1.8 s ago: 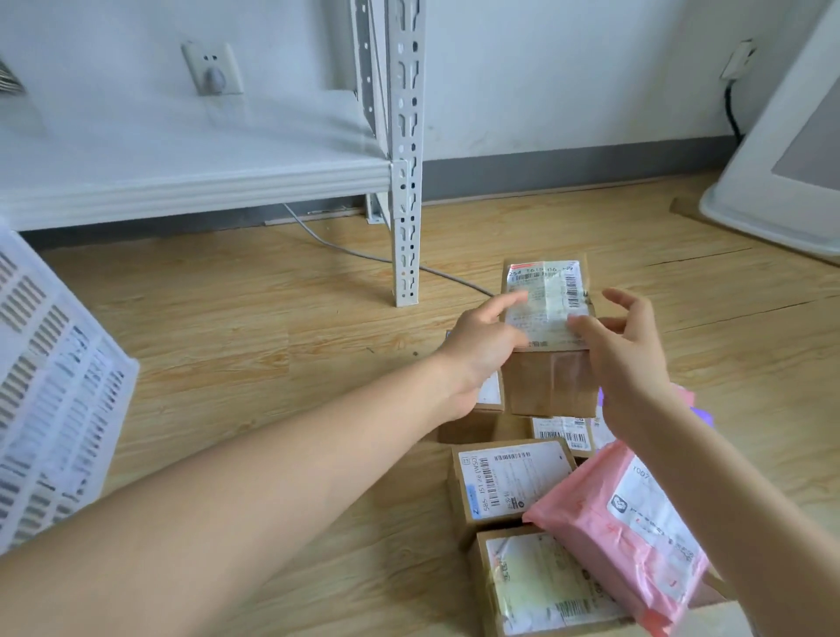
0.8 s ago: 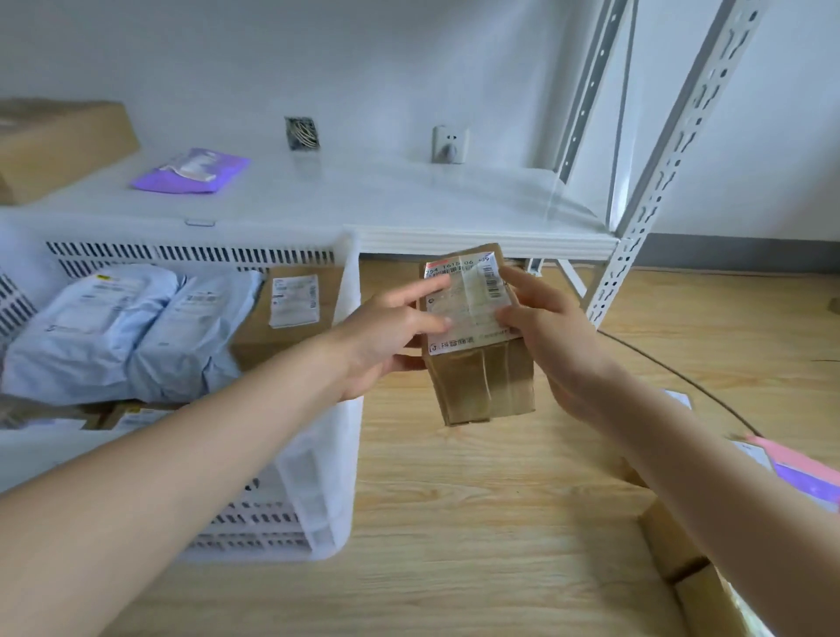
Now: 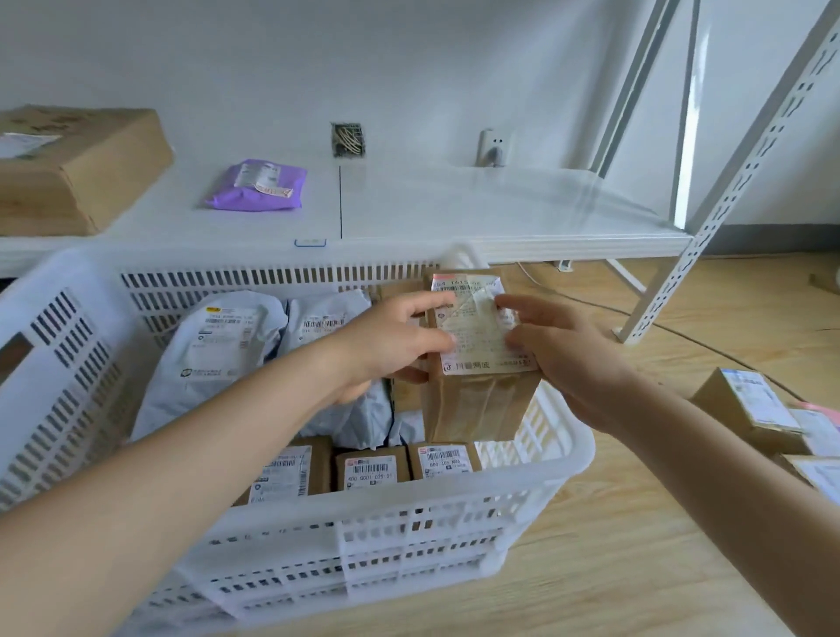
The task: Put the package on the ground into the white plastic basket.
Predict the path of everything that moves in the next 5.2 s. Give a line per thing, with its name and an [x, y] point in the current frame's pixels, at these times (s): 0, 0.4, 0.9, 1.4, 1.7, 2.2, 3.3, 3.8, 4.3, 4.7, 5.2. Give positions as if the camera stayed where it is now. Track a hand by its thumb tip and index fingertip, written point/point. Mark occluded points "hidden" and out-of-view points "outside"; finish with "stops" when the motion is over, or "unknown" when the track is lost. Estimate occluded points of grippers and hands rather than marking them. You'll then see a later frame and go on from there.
taped cardboard box with red-marked label: [478, 352] [479, 418] [470, 449] [480, 438] stops
cardboard box with blue-marked label: [748, 410] [748, 410] [748, 410] [748, 410] [748, 410] [748, 410] [755, 407] [762, 393] [781, 351] [726, 291] [457, 351]
left hand: [458, 341]/[465, 292] [455, 427]/[460, 377] [447, 443]/[464, 429] [451, 387]/[456, 382] [546, 331]/[554, 317] [707, 365]/[706, 360] [739, 414]/[732, 384] [748, 387]/[750, 369] [767, 329]/[754, 303] [707, 266]/[727, 240] [437, 313]/[454, 292]
right hand: [506, 336]/[484, 298] [503, 410]/[471, 389] [497, 423]/[482, 423] [527, 347]/[536, 351] [665, 349]/[666, 356] outside [772, 422]/[762, 397] [784, 393]/[785, 366] [812, 340]/[808, 312] [751, 291]/[744, 249] [484, 339]/[464, 299]

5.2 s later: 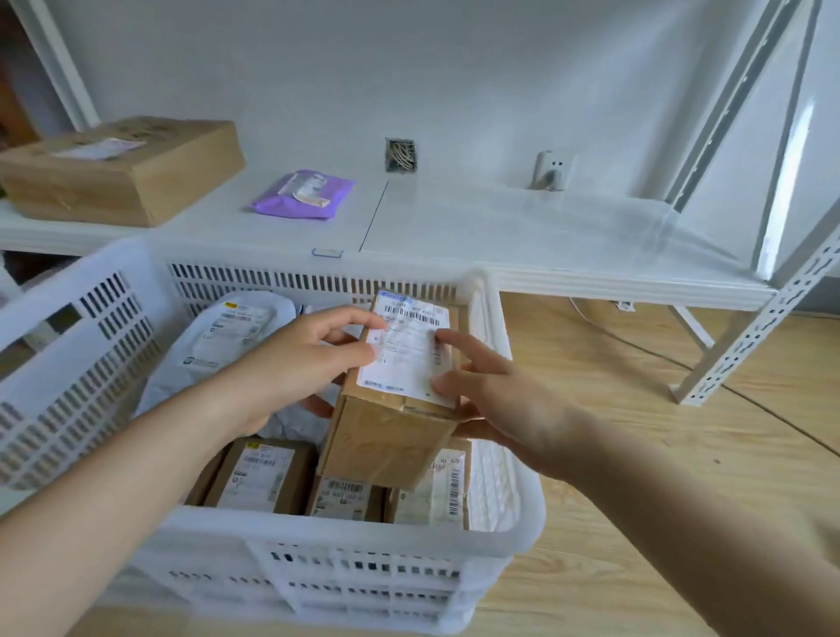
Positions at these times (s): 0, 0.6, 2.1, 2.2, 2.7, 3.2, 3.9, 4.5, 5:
cardboard box with blue-marked label: [396, 387] [364, 483] hidden hidden hidden hidden hidden [363, 488] [363, 488]
bulky pink mailer bag: outside outside outside outside outside outside outside [604, 380] [303, 416]
left hand: [381, 344]/[398, 324] [335, 489]/[365, 442] [817, 473]/[817, 471] outside outside outside outside [589, 341]/[600, 298] [313, 376]/[338, 350]
right hand: [429, 379]/[421, 332] [412, 470]/[401, 474] outside outside outside outside outside [634, 361]/[627, 318] [352, 389]/[344, 366]

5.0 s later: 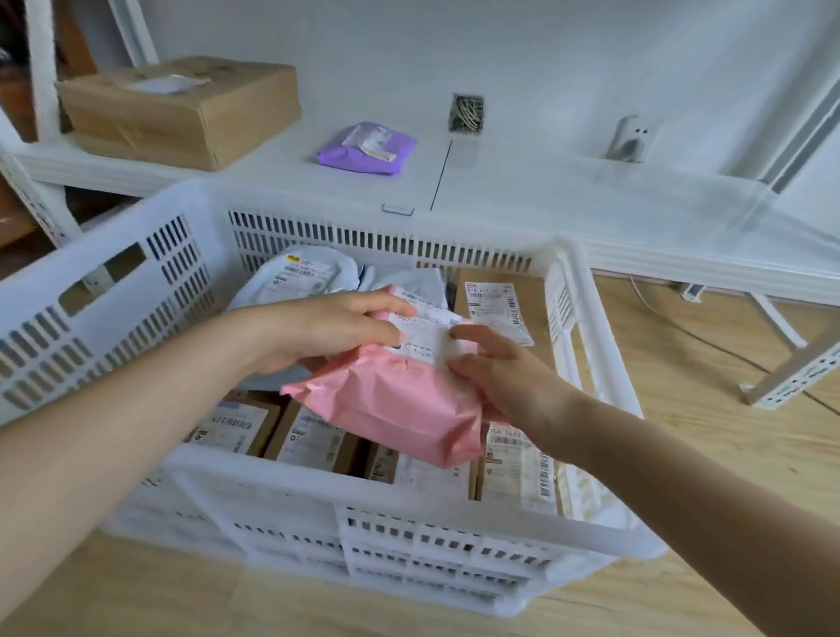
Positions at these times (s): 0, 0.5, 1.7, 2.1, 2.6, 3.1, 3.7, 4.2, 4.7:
bulky pink mailer bag: [400, 378] [337, 428] [356, 448] stops
left hand: [407, 336]/[432, 310] [324, 413]/[361, 371] [507, 359]/[486, 367] [754, 388]/[706, 392] outside outside outside outside outside
right hand: [448, 355]/[436, 329] [387, 409]/[357, 399] [641, 390]/[649, 385] outside outside outside outside outside outside

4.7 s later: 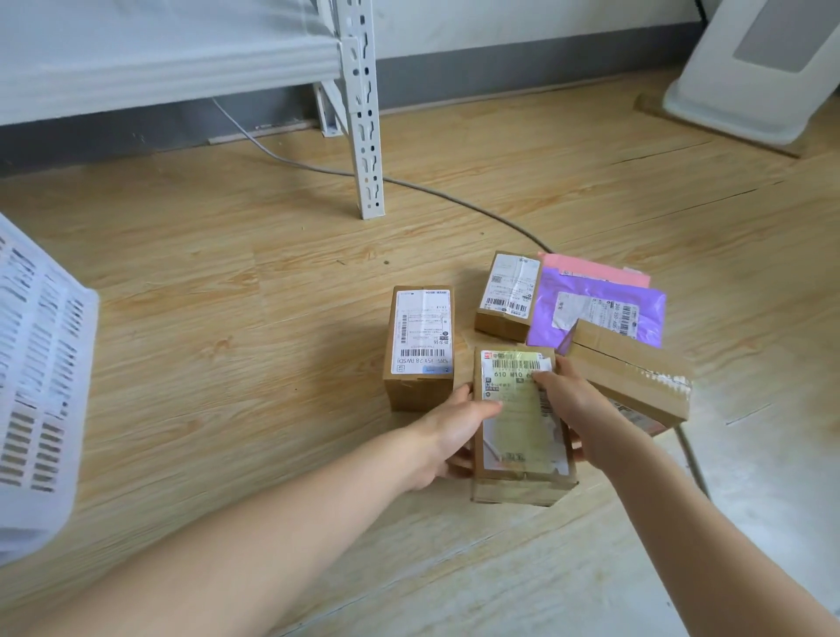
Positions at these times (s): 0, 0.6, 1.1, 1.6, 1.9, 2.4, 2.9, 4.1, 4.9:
cardboard box with yellow-green label: [521, 423] [334, 291] outside outside outside outside outside outside outside
left hand: [498, 399]/[491, 384] [270, 268]/[277, 221] outside outside outside outside outside outside outside
right hand: [537, 371]/[534, 357] [370, 241]/[380, 162] outside outside outside outside outside outside [77, 210]/[83, 200]

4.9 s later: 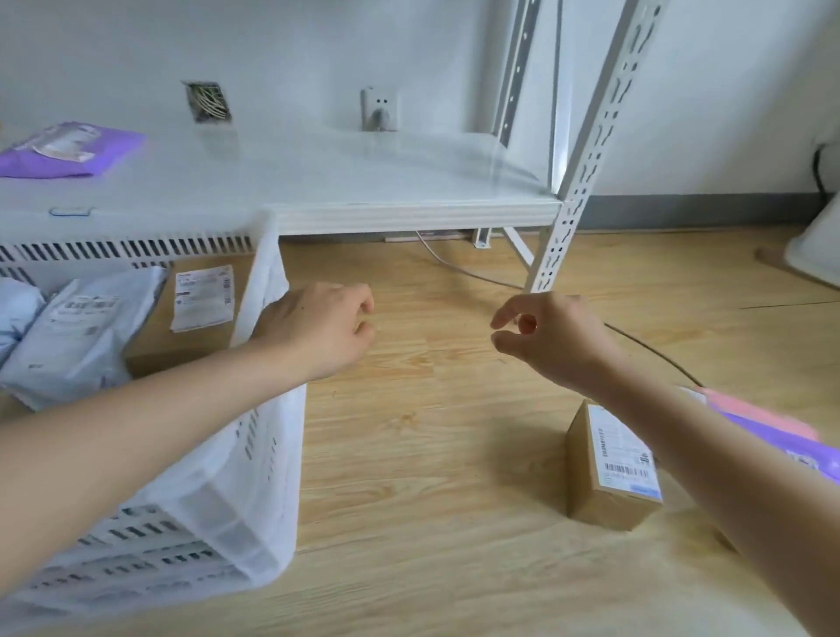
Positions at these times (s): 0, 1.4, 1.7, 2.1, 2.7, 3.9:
cardboard box with blue-marked label: [613, 464] [578, 383] [509, 305] [186, 211] outside outside
left hand: [368, 313]/[375, 301] [586, 449]/[544, 343] [531, 361]/[483, 244] [181, 276]/[255, 100] outside outside
right hand: [490, 335]/[488, 327] [625, 365]/[624, 354] [570, 291]/[587, 260] [335, 273]/[335, 102] outside outside

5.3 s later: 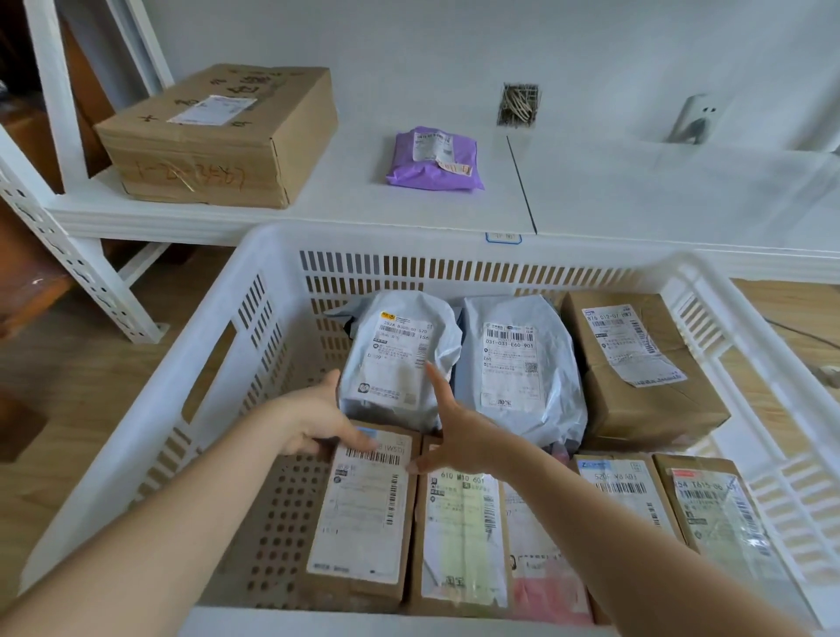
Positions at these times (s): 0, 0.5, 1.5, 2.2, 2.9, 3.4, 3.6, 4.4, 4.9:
cardboard box with blue-marked label: [361, 512] [358, 497] [358, 501] [549, 551] stops
left hand: [376, 456]/[368, 402] [392, 426]/[385, 403] [397, 427]/[323, 390] [630, 401]/[616, 418] outside outside outside outside outside
right hand: [409, 468]/[427, 357] [429, 451]/[432, 358] [497, 423]/[475, 364] [809, 446]/[803, 432] outside outside outside outside outside

